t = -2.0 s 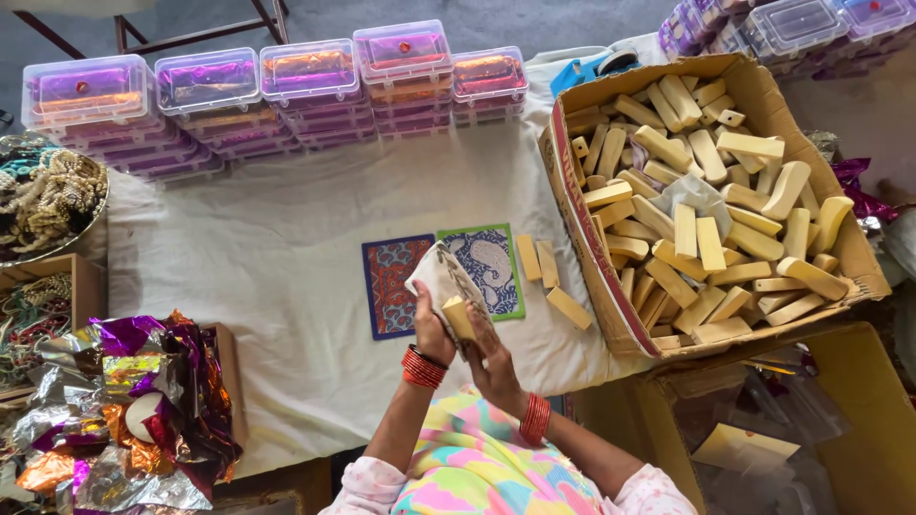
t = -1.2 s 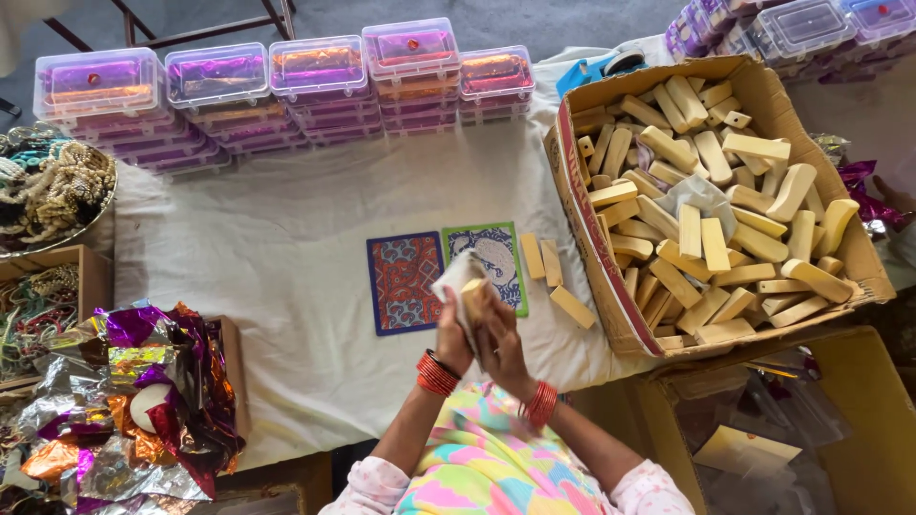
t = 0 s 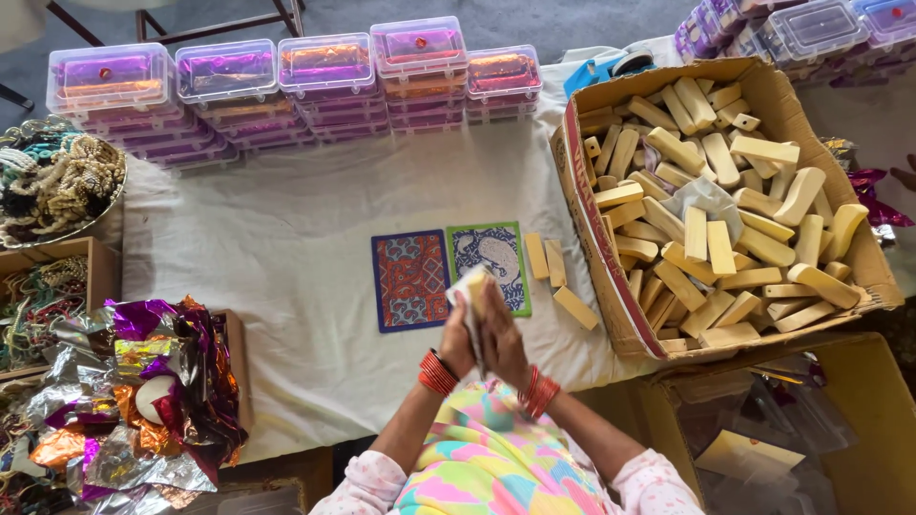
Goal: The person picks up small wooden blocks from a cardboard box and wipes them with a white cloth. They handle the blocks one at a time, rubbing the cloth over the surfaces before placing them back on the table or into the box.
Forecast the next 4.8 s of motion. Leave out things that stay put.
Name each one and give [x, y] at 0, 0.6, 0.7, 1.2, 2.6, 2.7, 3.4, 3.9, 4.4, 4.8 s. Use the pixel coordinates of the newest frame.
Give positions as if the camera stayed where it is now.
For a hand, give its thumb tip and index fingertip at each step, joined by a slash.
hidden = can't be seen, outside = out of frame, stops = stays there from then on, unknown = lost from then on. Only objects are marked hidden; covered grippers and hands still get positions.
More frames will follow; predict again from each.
white folded cloth: [469, 303] [458, 295] [477, 313] [460, 294] [449, 305] [453, 303] [475, 313] [462, 303] [445, 289] [445, 279]
small wooden block: [481, 299] [469, 289] [487, 261] [482, 290] [542, 336] stops
small wooden block: [537, 256] [537, 256] [537, 256] [537, 256] [524, 244] [509, 246] [483, 264] [479, 290] [463, 305] [468, 299]
left hand: [455, 293]/[490, 291] [441, 288]/[473, 280] [457, 296]/[489, 284] [442, 286]/[475, 278] [425, 290]/[447, 277] [429, 290]/[452, 277] [463, 304]/[492, 287] [453, 306]/[481, 292] [429, 289]/[460, 274] [428, 279]/[463, 267]
right hand: [483, 322]/[484, 289] [475, 315]/[471, 286] [485, 288]/[482, 260] [483, 315]/[482, 290] [523, 258]/[534, 229] [512, 264]/[524, 236] [487, 296]/[496, 257] [485, 319]/[489, 281] [475, 330]/[480, 292] [476, 328]/[483, 288]

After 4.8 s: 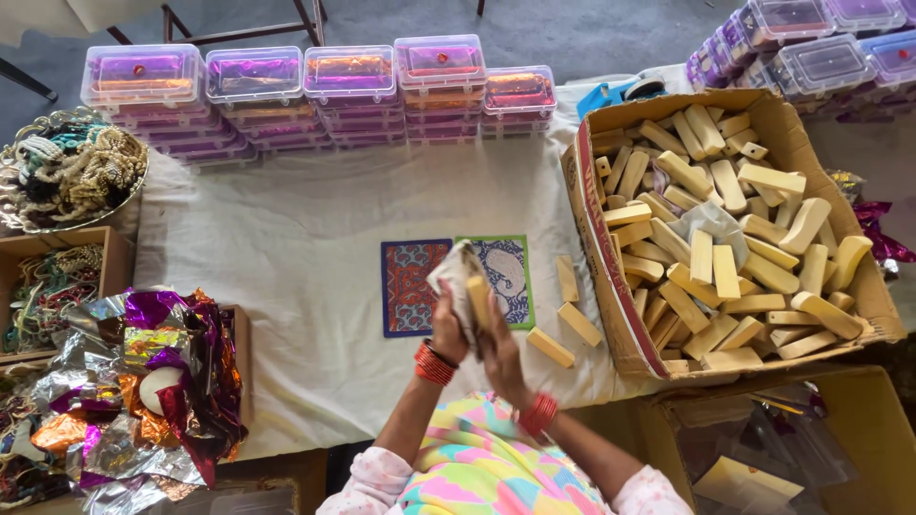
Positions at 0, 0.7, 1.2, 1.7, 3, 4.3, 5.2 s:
white folded cloth: [457, 283] [457, 283] [485, 316] [471, 300] [483, 315] [490, 317] [468, 283]
small wooden block: [481, 302] [474, 327] [528, 262] [489, 297] [498, 279] [511, 281] [488, 302]
left hand: [440, 282]/[474, 273] [436, 278]/[462, 265] [465, 299]/[492, 289] [462, 299]/[487, 290] [472, 301]/[499, 291] [483, 306]/[510, 293] [454, 283]/[484, 274]
right hand: [485, 333]/[495, 293] [482, 349]/[490, 312] [519, 288]/[540, 252] [495, 329]/[498, 297] [502, 315]/[502, 282] [506, 300]/[517, 266] [492, 327]/[504, 294]

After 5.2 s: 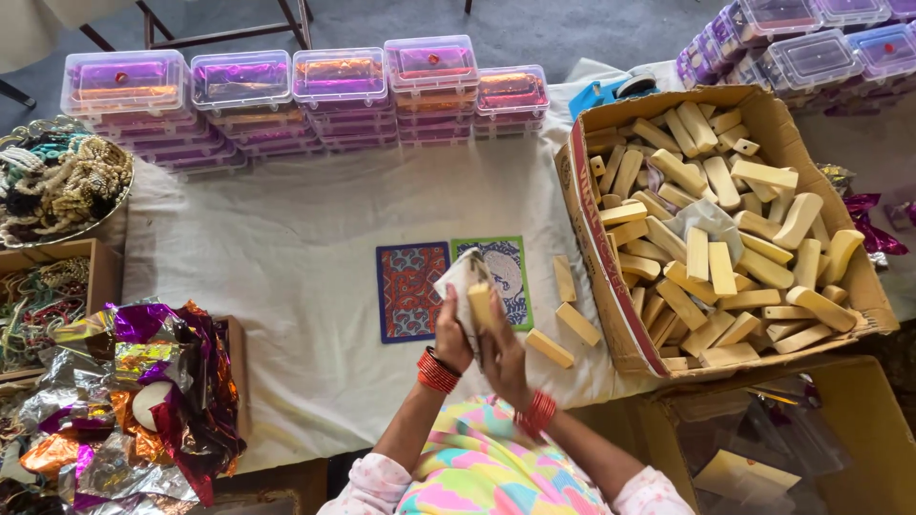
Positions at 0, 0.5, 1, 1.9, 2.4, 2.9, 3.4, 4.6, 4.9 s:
white folded cloth: [462, 288] [488, 319] [494, 316] [465, 287] [483, 316] [481, 302] [461, 284] [460, 295] [476, 309]
small wooden block: [482, 308] [522, 267] [512, 271] [474, 328] [531, 264] [502, 299] [486, 310] [479, 306] [494, 288]
left hand: [449, 288]/[478, 278] [467, 298]/[499, 290] [486, 306]/[511, 291] [446, 284]/[478, 279] [460, 297]/[491, 289] [470, 302]/[497, 291] [446, 286]/[477, 274] [443, 293]/[473, 281] [466, 309]/[490, 296]
right hand: [488, 331]/[499, 298] [520, 286]/[536, 253] [515, 288]/[523, 256] [483, 345]/[489, 312] [531, 285]/[549, 251] [503, 313]/[504, 285] [488, 332]/[496, 295] [485, 333]/[487, 303] [501, 309]/[501, 278]

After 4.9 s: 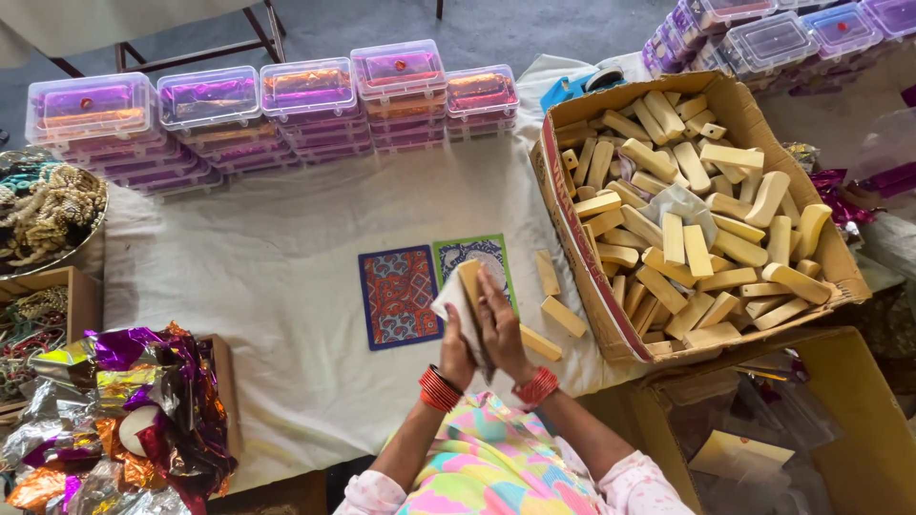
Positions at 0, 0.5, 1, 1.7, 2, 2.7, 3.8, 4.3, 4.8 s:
white folded cloth: [458, 306] [436, 291] [442, 281] [448, 285] [465, 301] [447, 282] [481, 319] [470, 295] [457, 281]
small wooden block: [472, 283] [461, 315] [461, 322] [467, 313] [480, 280] [470, 306] [494, 268] [485, 297] [476, 316]
left hand: [447, 307]/[471, 292] [424, 301]/[455, 285] [417, 286]/[452, 272] [432, 293]/[466, 279] [452, 299]/[485, 284] [430, 290]/[463, 274] [466, 306]/[496, 292] [462, 302]/[490, 288] [442, 289]/[474, 276]
right hand: [480, 303]/[478, 273] [471, 329]/[471, 291] [472, 336]/[471, 300] [473, 334]/[481, 300] [487, 306]/[496, 273] [472, 324]/[484, 297] [499, 287]/[506, 256] [488, 310]/[497, 276] [481, 331]/[488, 297]

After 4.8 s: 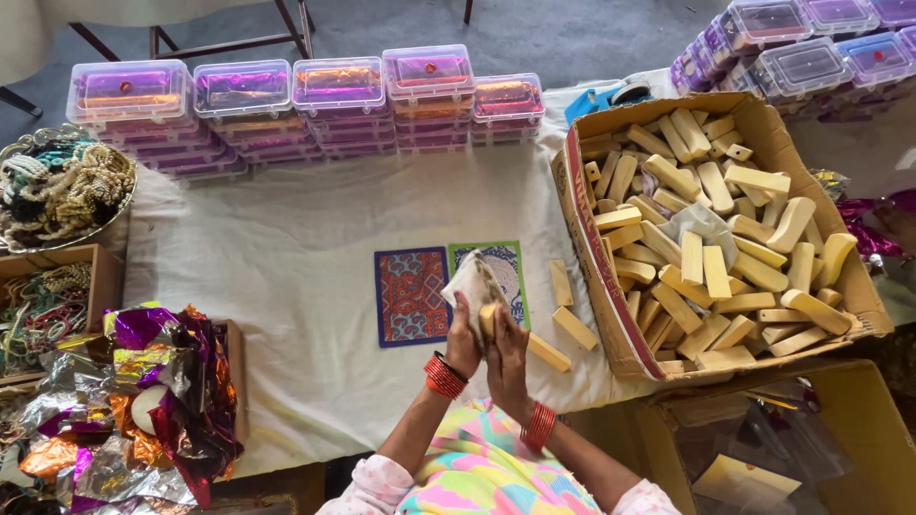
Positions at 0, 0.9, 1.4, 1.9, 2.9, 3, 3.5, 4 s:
white folded cloth: [472, 288] [495, 322] [466, 288] [452, 287] [491, 327] [486, 322] [478, 319] [452, 285]
small wooden block: [490, 323] [513, 277] [486, 301] [470, 330] [501, 270] [497, 267] [492, 275] [463, 303]
left hand: [457, 294]/[489, 283] [486, 315]/[510, 304] [452, 294]/[480, 286] [429, 285]/[462, 275] [480, 310]/[505, 299] [474, 306]/[503, 296] [466, 305]/[495, 293] [437, 283]/[469, 276]
right hand: [494, 339]/[503, 306] [510, 302]/[525, 270] [487, 331]/[503, 298] [476, 352]/[486, 318] [504, 293]/[507, 262] [502, 291]/[508, 259] [495, 302]/[505, 269] [472, 330]/[476, 297]

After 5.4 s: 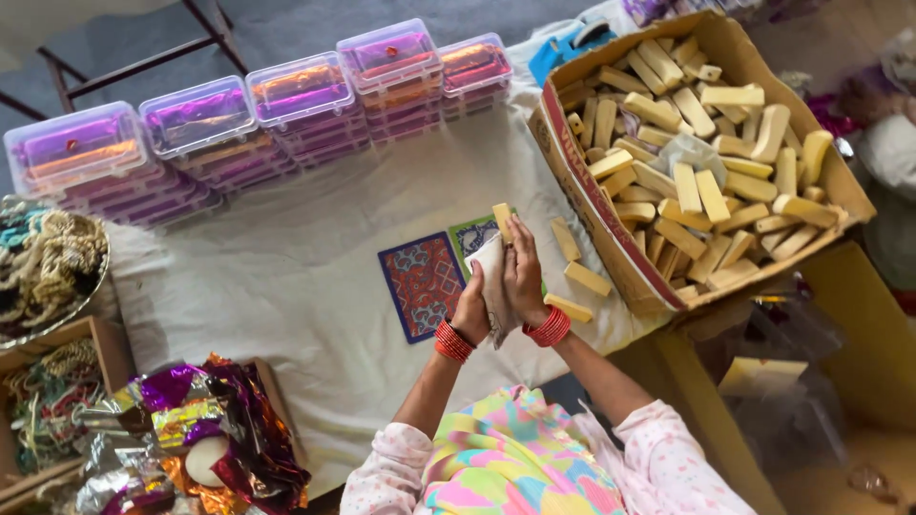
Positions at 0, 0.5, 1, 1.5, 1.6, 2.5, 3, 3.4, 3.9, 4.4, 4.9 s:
white folded cloth: [491, 282] [485, 276] [505, 276] [533, 289] [504, 282] [453, 278] [460, 290] [498, 304] [474, 287] [449, 296] [474, 350]
small wooden block: [505, 225] [495, 234] [526, 234] [538, 232] [523, 253] [457, 300] [482, 310] [501, 262] [517, 295] [491, 324] [474, 278]
left hand: [471, 261]/[503, 252] [470, 258]/[502, 253] [466, 265]/[491, 245] [516, 275]/[537, 258] [488, 275]/[510, 260] [425, 277]/[452, 261] [437, 291]/[461, 272] [483, 298]/[506, 280] [451, 282]/[472, 265] [426, 294]/[443, 274] [463, 340]/[467, 329]
right hand: [509, 249]/[511, 219] [497, 256]/[499, 228] [540, 241]/[526, 230] [541, 249]/[545, 217] [527, 272]/[528, 241] [473, 310]/[466, 282] [494, 323]/[491, 295] [511, 279]/[509, 251] [528, 309]/[527, 280] [503, 333]/[495, 304] [497, 323]/[487, 301]

